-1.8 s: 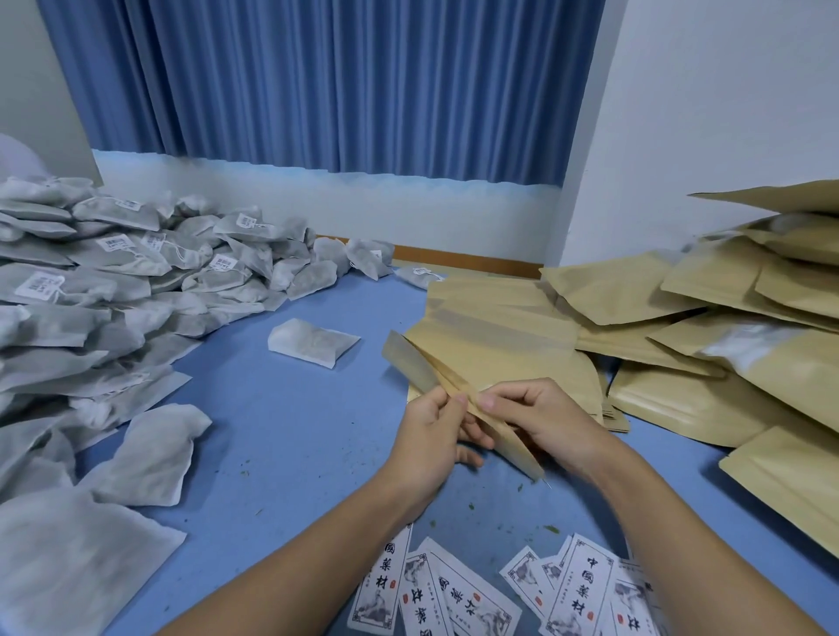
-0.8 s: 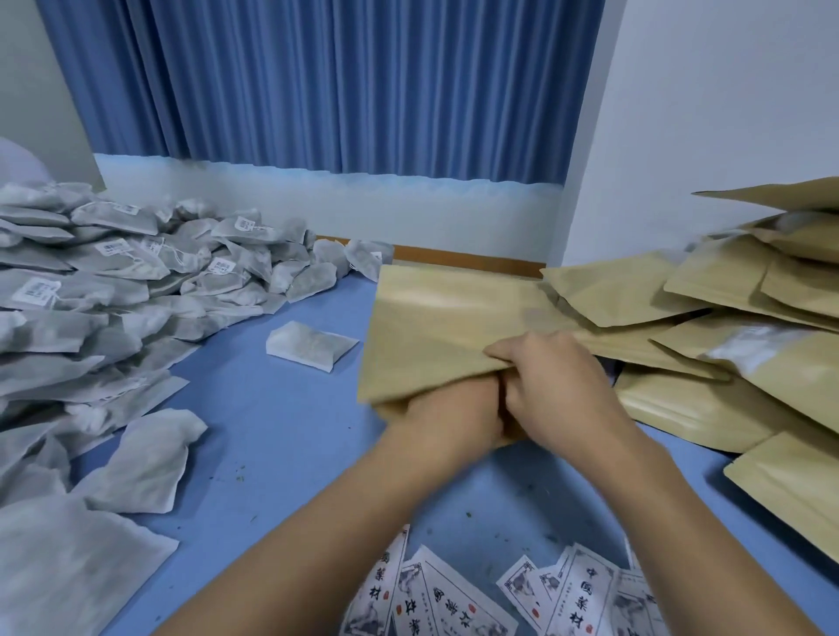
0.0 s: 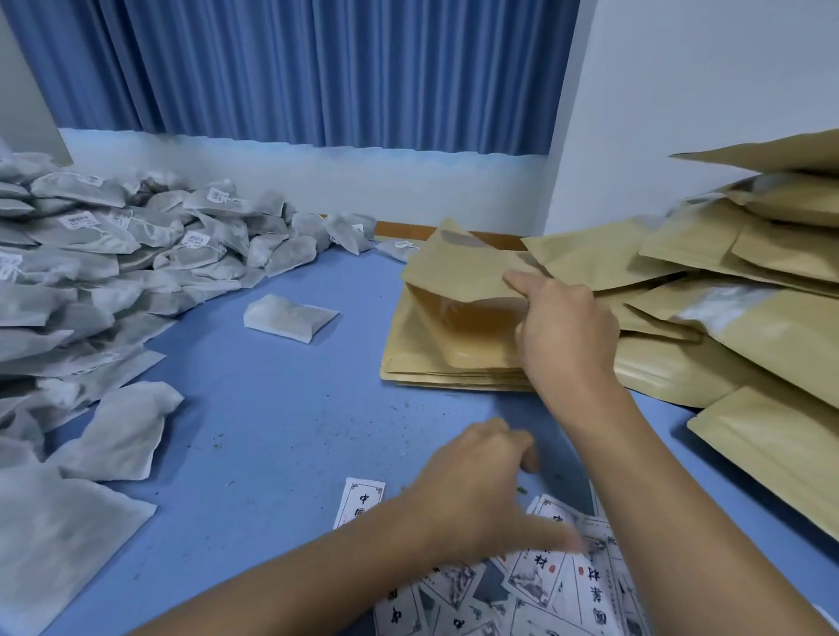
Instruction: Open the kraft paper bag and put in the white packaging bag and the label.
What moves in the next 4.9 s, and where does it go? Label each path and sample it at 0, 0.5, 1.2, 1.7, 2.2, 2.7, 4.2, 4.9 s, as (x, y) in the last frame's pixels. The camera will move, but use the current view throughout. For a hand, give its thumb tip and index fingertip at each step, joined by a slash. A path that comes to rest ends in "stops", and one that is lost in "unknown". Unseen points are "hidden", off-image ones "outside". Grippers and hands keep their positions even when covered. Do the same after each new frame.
kraft paper bag with window: (472, 295) (469, 308) (424, 297) (366, 270) (357, 281) (344, 275) (348, 272) (377, 241)
white printed label card: (544, 531) (509, 442) hidden hidden hidden hidden hidden hidden
white herb sachet: (288, 317) (288, 317) (288, 317) (285, 295) (330, 293) hidden (327, 270) (361, 243)
left hand: (587, 537)/(536, 468) (523, 409)/(489, 445) (418, 326)/(421, 334) (283, 299)/(279, 297) (339, 320)/(342, 325) (333, 289)/(337, 290) (238, 237)/(230, 271) (317, 269)/(311, 276)
right hand: (550, 320)/(514, 286) (543, 324)/(503, 284) (483, 318)/(452, 294) (370, 277)/(373, 291) (377, 283)/(367, 286) (371, 274)/(353, 276) (376, 255)/(365, 266) (422, 226)/(408, 245)

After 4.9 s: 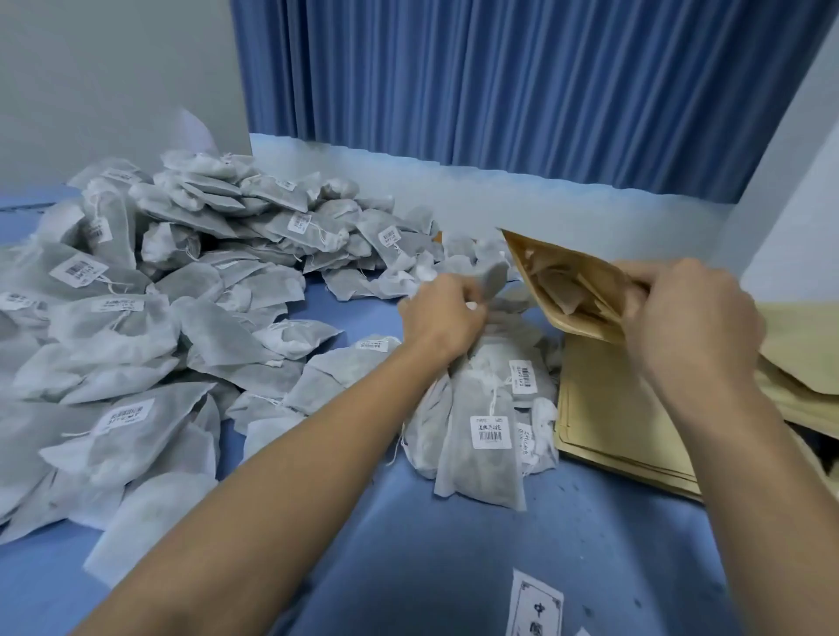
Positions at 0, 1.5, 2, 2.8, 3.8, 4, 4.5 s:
kraft paper bag with window: (577, 288) (638, 357) (641, 358) (631, 359) (634, 361) (636, 356) (668, 358)
white herb sachet: (482, 439) (591, 361) hidden hidden hidden hidden hidden
white herb sachet: hidden hidden (514, 373) (614, 400) hidden hidden hidden
white herb sachet: hidden hidden (489, 422) hidden (531, 406) (593, 395) hidden
left hand: (485, 302)/(478, 309) (556, 424)/(600, 359) (649, 358)/(652, 345) (569, 412)/(584, 394) (509, 397)/(514, 386) (577, 408)/(595, 376) (691, 362)/(703, 362)
right hand: (643, 281)/(619, 300) (687, 359)/(656, 342) (701, 354)/(666, 353) (710, 356)/(670, 332) (714, 349)/(676, 331) (712, 345)/(678, 321) (761, 369)/(712, 353)

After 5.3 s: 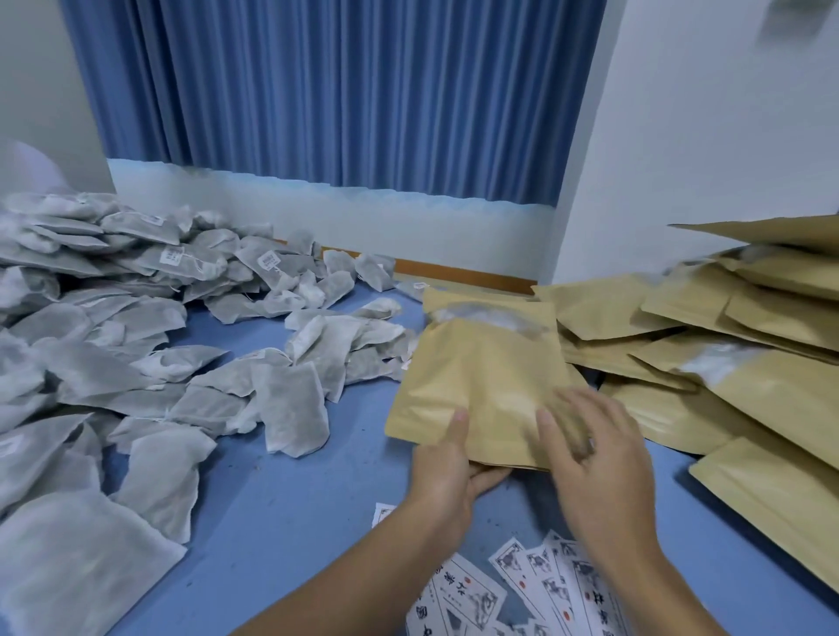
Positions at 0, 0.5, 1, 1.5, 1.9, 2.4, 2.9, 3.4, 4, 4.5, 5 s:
kraft paper bag with window: (482, 380) (488, 388) (486, 390) (523, 391) (543, 394) (532, 392) (518, 393) (514, 384) (676, 260) (490, 313) (490, 313)
kraft paper bag with sticker: (479, 377) (479, 377) (479, 377) (479, 377) (479, 377) (479, 377) (479, 377) (479, 377) (479, 377) (479, 377) (530, 351)
left hand: (467, 409)/(476, 408) (505, 431)/(487, 417) (525, 447)/(519, 454) (485, 422)/(492, 435) (504, 436)/(512, 442) (487, 428)/(487, 435) (496, 429)/(486, 434) (485, 409)/(492, 453) (628, 330)/(641, 348) (605, 375)/(576, 345) (513, 423)/(511, 384)
right hand: (536, 414)/(545, 393) (564, 433)/(559, 435) (554, 440)/(545, 466) (542, 441)/(543, 441) (521, 442)/(528, 452) (526, 438)/(528, 441) (566, 428)/(547, 430) (584, 427)/(555, 442) (706, 333)/(691, 335) (602, 334)/(600, 315) (516, 385)/(521, 389)

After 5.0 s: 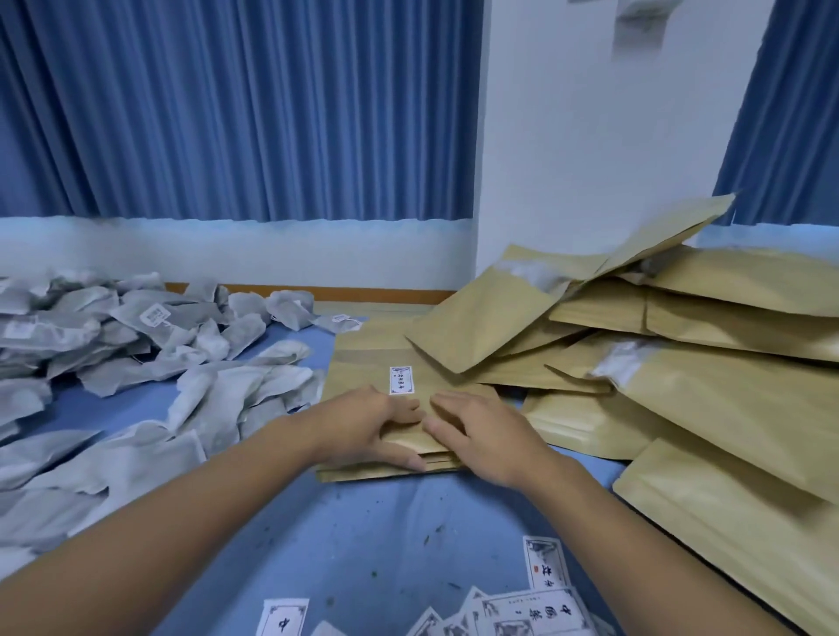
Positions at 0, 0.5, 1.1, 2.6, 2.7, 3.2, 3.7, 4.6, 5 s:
kraft paper bag with sticker: (400, 393) (401, 401) (392, 424) (366, 397) (349, 374) (381, 370) (404, 397) stops
left hand: (426, 464)/(427, 417) (368, 397)/(340, 427) (357, 446)/(377, 454) (363, 490)/(356, 513) (380, 448)/(366, 479) (409, 372)/(411, 357) (424, 478)/(423, 481) outside/(481, 633) (488, 598)/(529, 562)
right hand: (427, 419)/(437, 420) (424, 410)/(392, 415) (358, 481)/(353, 467) (438, 432)/(406, 451) (429, 423)/(400, 437) (429, 373)/(389, 338) (452, 377)/(408, 348) stops

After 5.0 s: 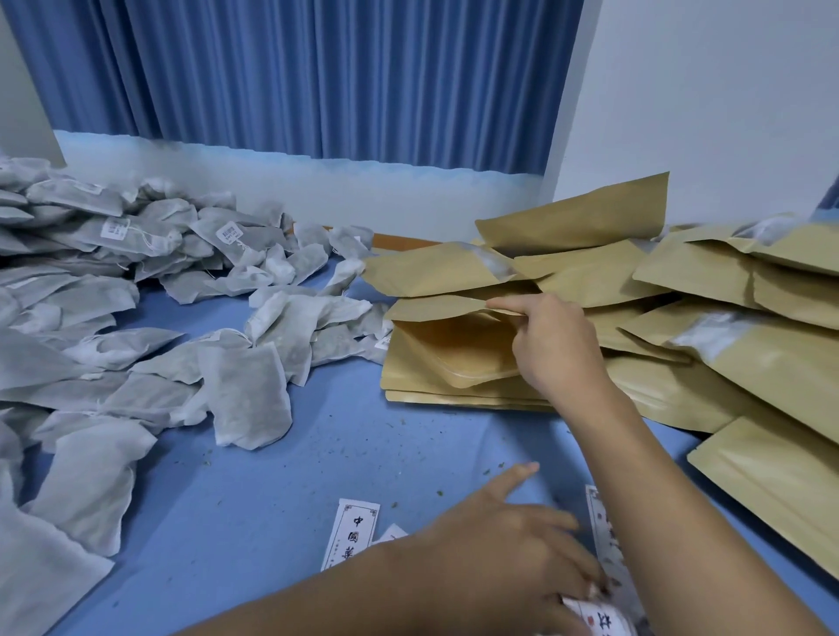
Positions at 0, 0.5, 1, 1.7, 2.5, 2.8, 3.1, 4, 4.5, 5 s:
kraft paper bag with sticker: (461, 337) (460, 339) (454, 322) (448, 312) (431, 312) (448, 320) (437, 322) (431, 323) (434, 320) (444, 312)
white printed label card: (596, 616) (499, 394) (485, 355) (470, 313) hidden hidden hidden hidden hidden hidden
white herb sachet: hidden hidden hidden hidden (286, 320) (286, 320) (329, 320) hidden hidden hidden
white herb sachet: hidden hidden hidden hidden (300, 342) (300, 342) (300, 342) (300, 342) (335, 350) (463, 299)
left hand: (556, 532)/(600, 508) (476, 392)/(484, 397) (477, 320)/(470, 302) (316, 343)/(320, 346) (463, 308)/(460, 309) (379, 272)/(380, 296) (327, 340)/(333, 322) (466, 332)/(468, 327) (344, 363)/(331, 340) (457, 344)/(464, 311)
right hand: (533, 321)/(489, 295) (530, 321)/(488, 296) (522, 321)/(478, 286) (504, 310)/(474, 287) (488, 308)/(450, 274) (494, 309)/(466, 275) (491, 312)/(461, 278) (485, 323)/(448, 287) (491, 316)/(462, 278) (497, 316)/(482, 314)

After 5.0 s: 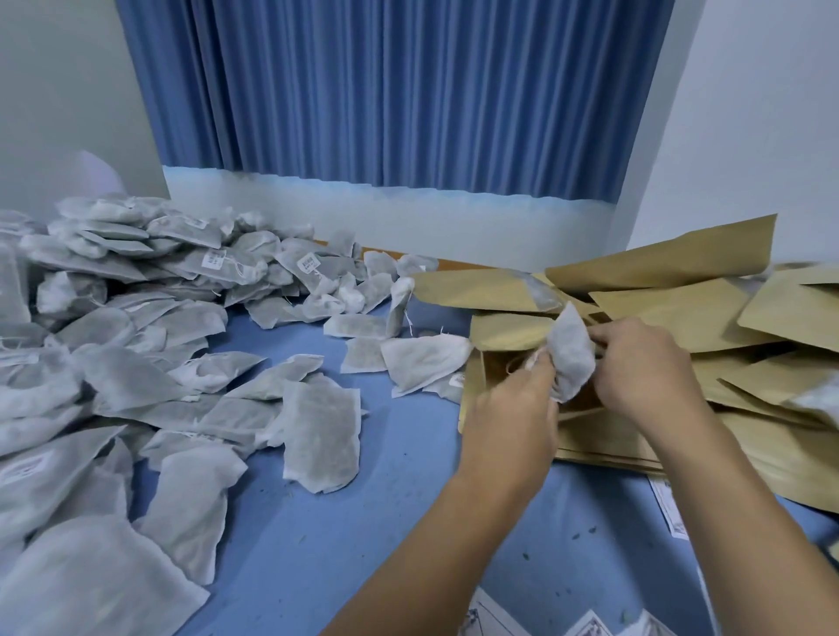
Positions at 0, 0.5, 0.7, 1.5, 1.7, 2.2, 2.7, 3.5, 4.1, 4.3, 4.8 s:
kraft paper bag with sticker: (527, 354) (531, 355) (538, 346) (538, 354) (535, 352) (546, 353) (547, 365) (549, 356) (564, 343) (561, 376) (587, 418)
white herb sachet: (425, 362) (425, 362) (425, 362) (577, 390) (573, 390) (561, 390) (550, 390) hidden hidden hidden hidden
left hand: (544, 391)/(552, 356) (576, 360)/(578, 367) (564, 364)/(572, 361) (562, 421)/(561, 417) (564, 363)/(560, 348) (575, 395)/(565, 390) (464, 392)/(456, 394) (568, 360)/(557, 364) (609, 472)/(587, 495) (553, 377)/(599, 401) (634, 490)/(628, 492)
right hand: (587, 362)/(569, 359) (595, 342)/(572, 319) (601, 347)/(582, 320) (592, 369)/(575, 331) (607, 363)/(566, 334) (619, 365)/(577, 331) (593, 365)/(578, 328) (613, 363)/(554, 335) (652, 346)/(602, 293) (622, 425)/(558, 380) (712, 514)/(690, 541)

